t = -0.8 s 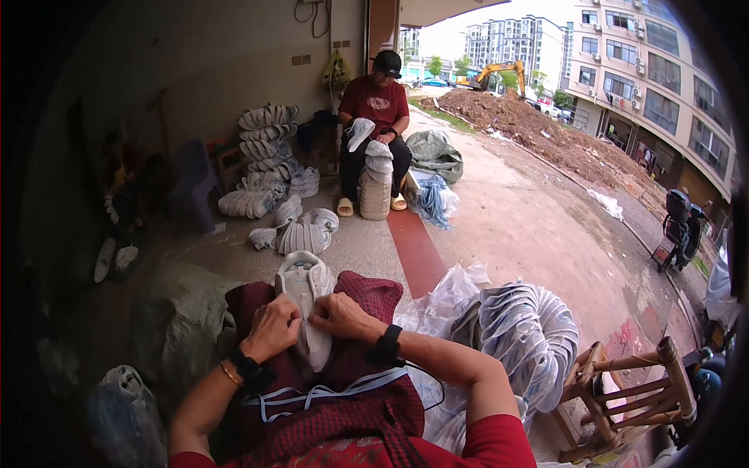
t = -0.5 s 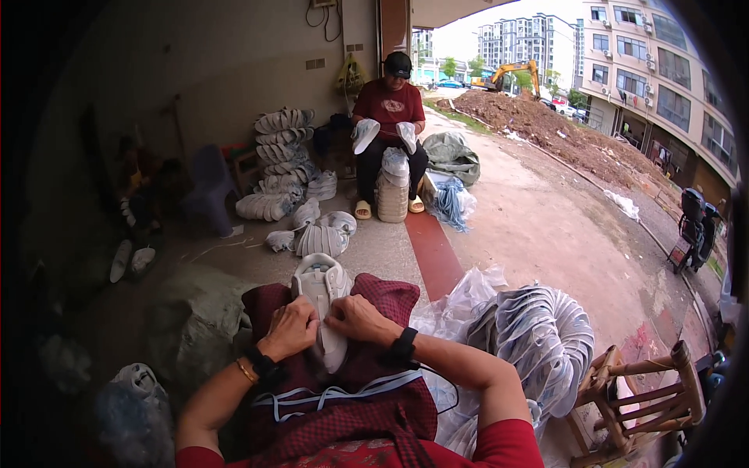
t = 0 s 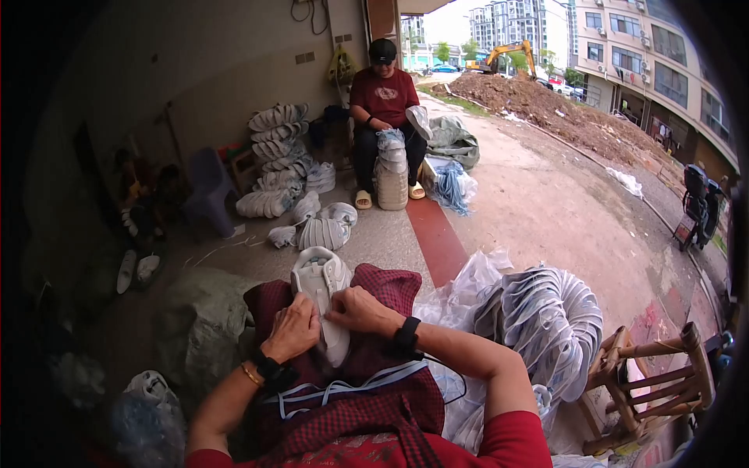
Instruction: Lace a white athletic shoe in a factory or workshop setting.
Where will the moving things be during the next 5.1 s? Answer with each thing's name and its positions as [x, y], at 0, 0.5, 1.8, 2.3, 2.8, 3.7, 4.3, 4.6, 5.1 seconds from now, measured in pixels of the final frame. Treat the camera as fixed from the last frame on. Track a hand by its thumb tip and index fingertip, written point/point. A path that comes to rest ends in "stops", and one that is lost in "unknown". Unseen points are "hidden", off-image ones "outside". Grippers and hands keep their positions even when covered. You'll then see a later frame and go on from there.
light blue shoelace: [322, 316] [315, 311] [303, 316] [283, 328] [271, 333] [330, 313] stops
left hand: [315, 317]/[311, 312] [57, 343]/[54, 344] [120, 342]/[120, 334] unknown
right hand: [329, 314]/[341, 310] [348, 302]/[355, 304] [562, 249]/[558, 249] [665, 243]/[663, 239] [660, 259]/[660, 247] [357, 310]/[358, 303] [353, 305]/[359, 298] [352, 308]/[357, 301] [354, 306]/[352, 304]

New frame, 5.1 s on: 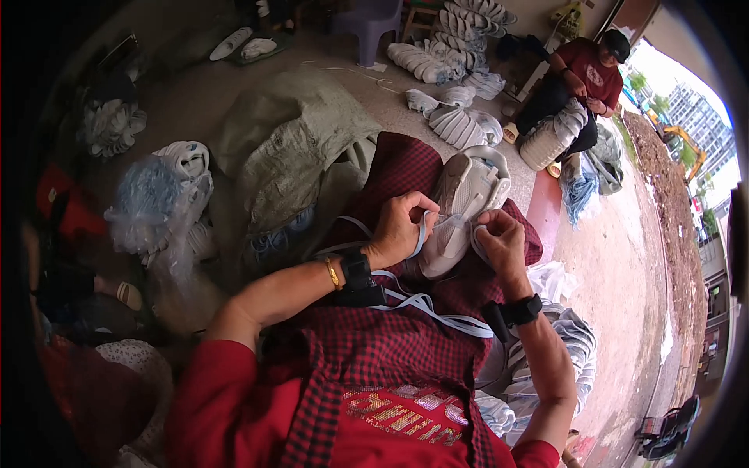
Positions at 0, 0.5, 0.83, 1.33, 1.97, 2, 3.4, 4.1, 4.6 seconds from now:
light blue shoelace: [454, 221] [460, 216] [453, 220] [449, 216] [447, 218] [447, 217] [448, 211] [427, 210] [422, 232]
left hand: [437, 212]/[435, 210] [449, 208]/[447, 205] [436, 215]/[454, 209] [425, 201]/[438, 197] [425, 213]/[433, 201] [425, 213]/[433, 201] [426, 197]/[434, 187] [424, 198]/[414, 192] [478, 188]/[473, 194]
right hand: [479, 230]/[479, 226] [480, 225]/[477, 217] [475, 228]/[469, 210] [472, 222]/[463, 204] [470, 226]/[469, 216] [470, 226]/[469, 216] [465, 216]/[464, 207] [442, 209]/[443, 203] [449, 218]/[446, 206]

